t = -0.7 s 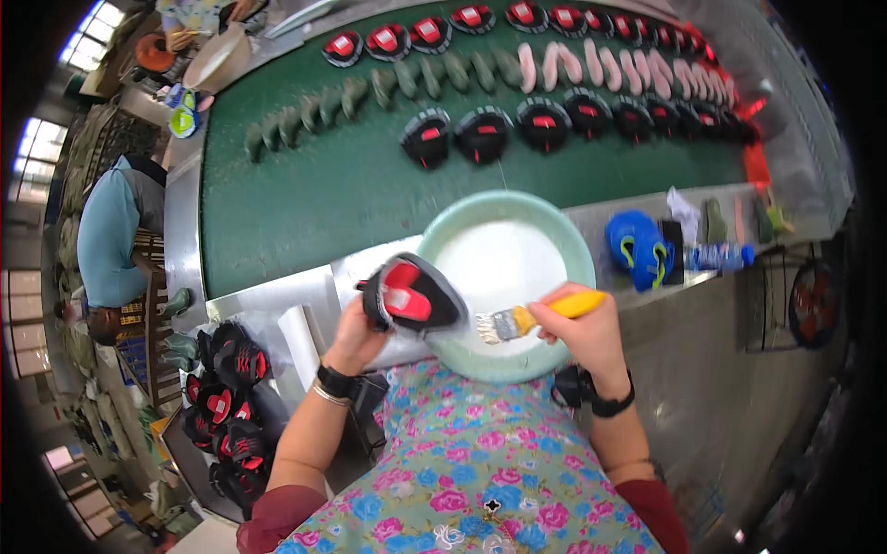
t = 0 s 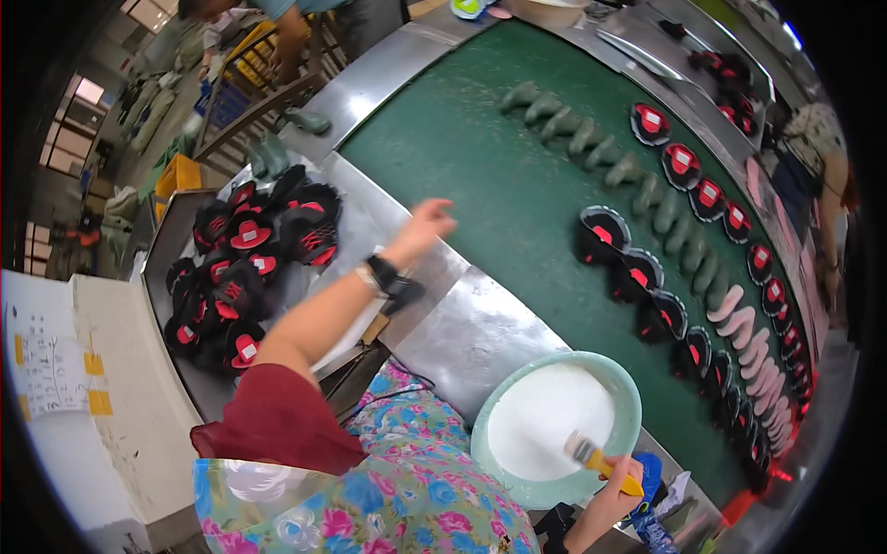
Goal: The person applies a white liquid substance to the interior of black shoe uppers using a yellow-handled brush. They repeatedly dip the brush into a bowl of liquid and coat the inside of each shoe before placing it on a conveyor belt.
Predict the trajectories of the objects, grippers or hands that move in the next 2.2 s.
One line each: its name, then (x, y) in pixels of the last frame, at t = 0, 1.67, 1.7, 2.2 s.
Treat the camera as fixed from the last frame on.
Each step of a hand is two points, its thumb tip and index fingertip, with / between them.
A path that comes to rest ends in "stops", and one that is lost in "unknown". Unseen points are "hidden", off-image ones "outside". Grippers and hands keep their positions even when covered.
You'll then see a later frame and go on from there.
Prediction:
yellow-handled brush: (600, 463) (459, 467) (470, 467) (561, 433)
black shoe upper with red tongue: (310, 229) (430, 368) (425, 374) (436, 379)
left hand: (452, 225)/(450, 206) (415, 418)/(462, 381) (413, 422)/(458, 388) (432, 411)/(462, 373)
right hand: (625, 453)/(611, 457) (443, 471)/(458, 452) (448, 473)/(461, 454) (554, 429)/(562, 428)

